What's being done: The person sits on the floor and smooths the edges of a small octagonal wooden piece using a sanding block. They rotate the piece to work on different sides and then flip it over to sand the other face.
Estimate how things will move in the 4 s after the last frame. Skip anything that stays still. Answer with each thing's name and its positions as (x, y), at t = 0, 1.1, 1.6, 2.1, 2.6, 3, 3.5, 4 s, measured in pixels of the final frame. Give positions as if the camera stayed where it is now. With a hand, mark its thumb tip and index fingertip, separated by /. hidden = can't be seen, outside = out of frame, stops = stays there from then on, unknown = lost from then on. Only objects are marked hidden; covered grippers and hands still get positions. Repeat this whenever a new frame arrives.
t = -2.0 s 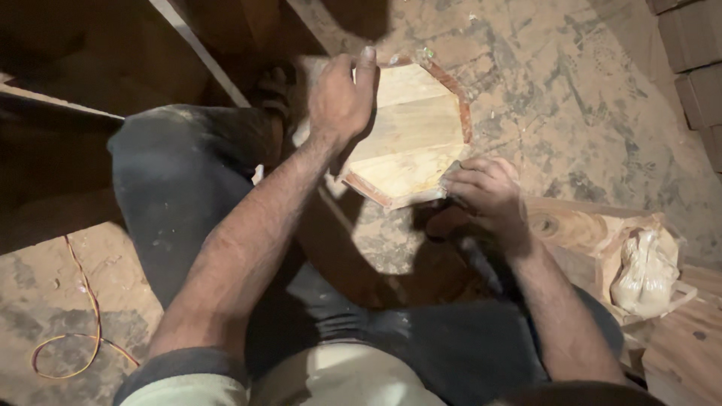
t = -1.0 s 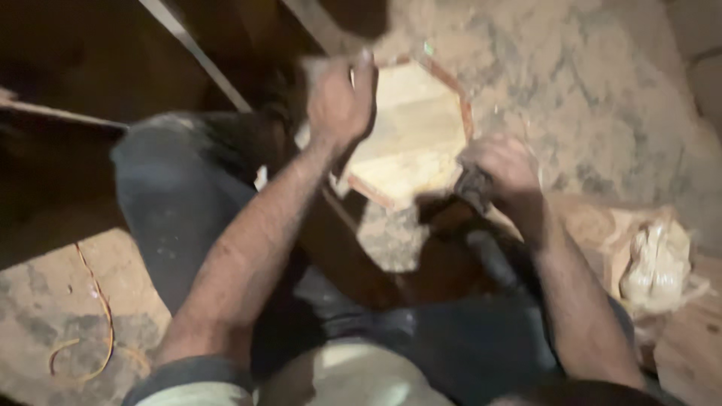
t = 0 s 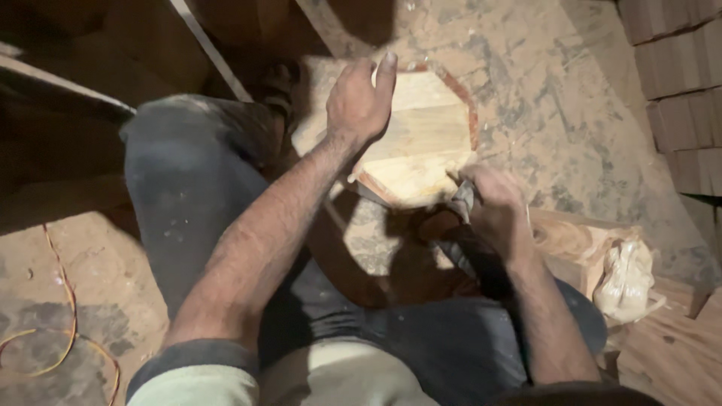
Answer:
octagonal wooden column: (411, 135) (394, 133) (386, 132) (373, 112) (376, 111) (376, 114) (381, 114) (378, 109)
small dark scraper with pale tip: (461, 180) (479, 151) (451, 181) (470, 177) (434, 175) (430, 162) (433, 153) (483, 126)
left hand: (389, 59)/(373, 72) (315, 103)/(326, 99) (308, 85)/(328, 83) (331, 16)/(325, 52) (351, 22)/(334, 50) (348, 24)/(332, 49) (354, 23)/(333, 54) (338, 17)/(330, 29)
right hand: (463, 193)/(459, 181) (491, 149)/(484, 136) (455, 180)/(446, 164) (469, 185)/(468, 168) (444, 191)/(440, 170) (435, 179)/(426, 168) (443, 168)/(430, 149) (482, 131)/(474, 119)

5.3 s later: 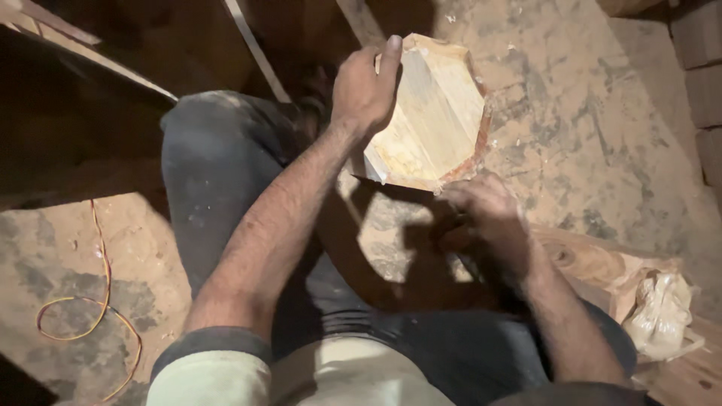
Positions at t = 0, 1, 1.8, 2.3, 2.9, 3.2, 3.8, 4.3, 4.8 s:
octagonal wooden column: (422, 114) (414, 146) (416, 158) stops
small dark scraper with pale tip: (449, 194) (464, 231) (461, 208) (453, 213) (449, 225) (454, 236) (445, 229) (438, 219) (469, 190)
left hand: (394, 41)/(385, 52) (435, 83)/(413, 82) (434, 62)/(415, 74) (440, 59)/(417, 71) (431, 48)/(412, 74) (440, 53)/(420, 74) stops
right hand: (444, 235)/(446, 194) (476, 228)/(460, 220) (464, 231)/(462, 206) (463, 229)/(457, 212) (452, 240)/(448, 221) (466, 249)/(451, 232) (445, 245)/(439, 223) (452, 236)/(439, 218) (473, 203)/(468, 177)

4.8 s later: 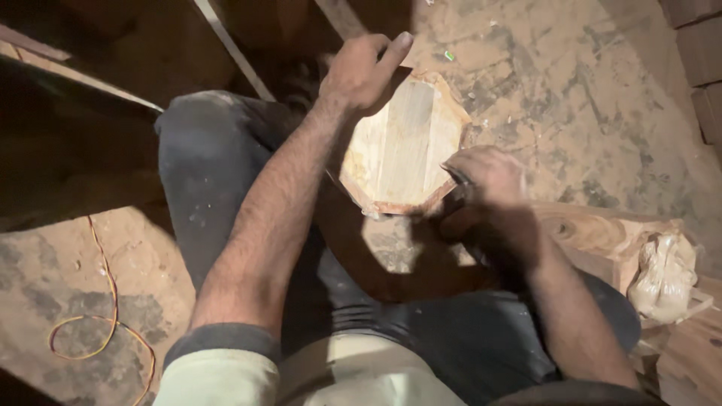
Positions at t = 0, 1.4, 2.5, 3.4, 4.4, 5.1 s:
octagonal wooden column: (403, 143) (407, 143) (395, 145) (393, 148) (383, 152) (383, 152)
small dark scraper with pale tip: (453, 173) (485, 161) (433, 177) (457, 178) (521, 136) (483, 129)
left hand: (406, 38)/(389, 58) (402, 32)/(389, 62) (351, 5)/(378, 36) (345, 12)/(372, 40) (294, 10)/(329, 36) (322, 28)/(353, 54)
right hand: (459, 185)/(451, 159) (483, 178)/(475, 158) (440, 185)/(428, 174) (470, 188)/(458, 172) (519, 137)/(517, 125) (482, 128)/(476, 120)

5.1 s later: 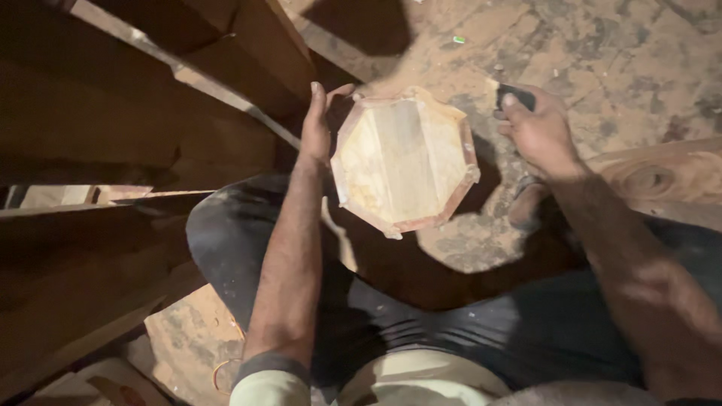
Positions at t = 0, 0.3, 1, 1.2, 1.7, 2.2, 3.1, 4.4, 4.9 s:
octagonal wooden column: (404, 162) (406, 161) (411, 209) (401, 215) (417, 119) (429, 137) (444, 133) (460, 138) (452, 139)
small dark scraper with pale tip: (510, 97) (501, 97) (512, 64) (515, 55) (522, 33) (510, 72) (653, 76) (495, 211) (501, 200)
left hand: (312, 79)/(355, 83) (322, 94)/(367, 98) (358, 147)/(377, 141) (359, 149)/(372, 141) (311, 58)/(348, 32) (334, 101)/(371, 87) (542, 266)/(580, 203) (429, 139)/(403, 69) (418, 137)/(394, 70)
right hand: (507, 96)/(499, 90) (495, 87)/(485, 94) (444, 145)/(436, 164) (457, 136)/(446, 154) (519, 25)/(493, 43) (490, 78)/(476, 98) (672, 75)/(650, 56) (507, 220)/(492, 203) (518, 220)/(491, 198)

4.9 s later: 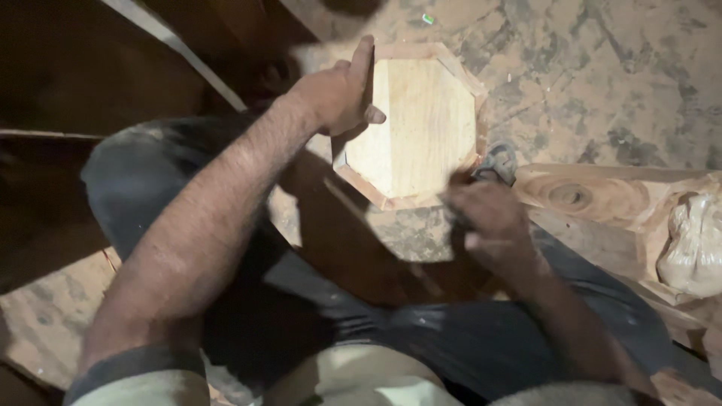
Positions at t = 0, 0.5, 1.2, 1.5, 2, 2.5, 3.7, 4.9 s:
octagonal wooden column: (411, 127) (411, 125) (416, 123) (421, 119) (420, 119) (414, 121) (406, 127) (404, 114)
small dark scraper with pale tip: (451, 201) (450, 201) (418, 194) (412, 202) (400, 200) (399, 213) hidden (490, 139)
left hand: (376, 119)/(362, 36) (381, 117)/(366, 31) (386, 116)/(370, 32) (392, 115)/(375, 29) (390, 112)/(375, 29) (384, 114)/(367, 32) (321, 175)/(405, 86) (343, 97)/(332, 72)
right hand: (463, 223)/(442, 197) (461, 218)/(442, 198) (436, 215)/(415, 195) (430, 226)/(407, 199) (412, 212)/(397, 203) (411, 216)/(400, 217) (464, 212)/(443, 197) (491, 136)/(485, 117)

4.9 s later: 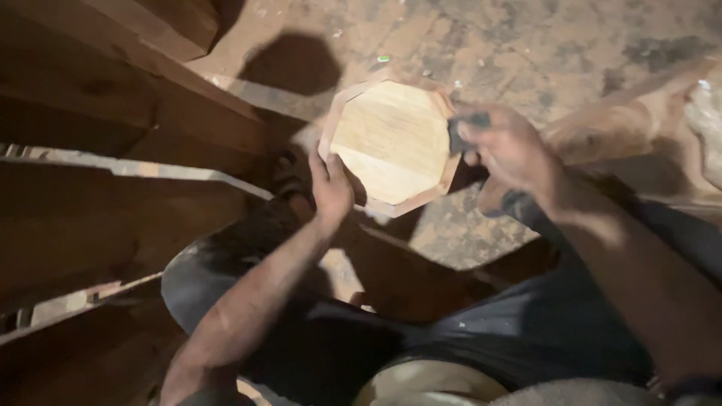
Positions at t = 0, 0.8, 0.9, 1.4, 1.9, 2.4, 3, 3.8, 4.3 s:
octagonal wooden column: (390, 144) (416, 135) (416, 135) (417, 135) (417, 132) (417, 131) (416, 127) (419, 126) (426, 124)
small dark scraper with pale tip: (466, 131) (523, 126) (523, 123) (516, 127) (495, 148) (482, 146) (477, 170) (472, 175) (455, 199)
left hand: (334, 157)/(320, 142) (374, 122)/(345, 101) (375, 121)/(344, 101) (377, 122)/(344, 100) (379, 119)/(346, 98) (379, 119)/(346, 98) (376, 112)/(346, 92) (379, 111)/(348, 91) (379, 107)/(354, 92)
right hand: (463, 128)/(453, 115) (525, 132)/(525, 120) (525, 127)/(522, 118) (524, 128)/(517, 116) (498, 149)/(492, 146) (482, 145)/(478, 139) (487, 190)/(482, 181) (495, 187)/(464, 173) (475, 202)/(448, 187)

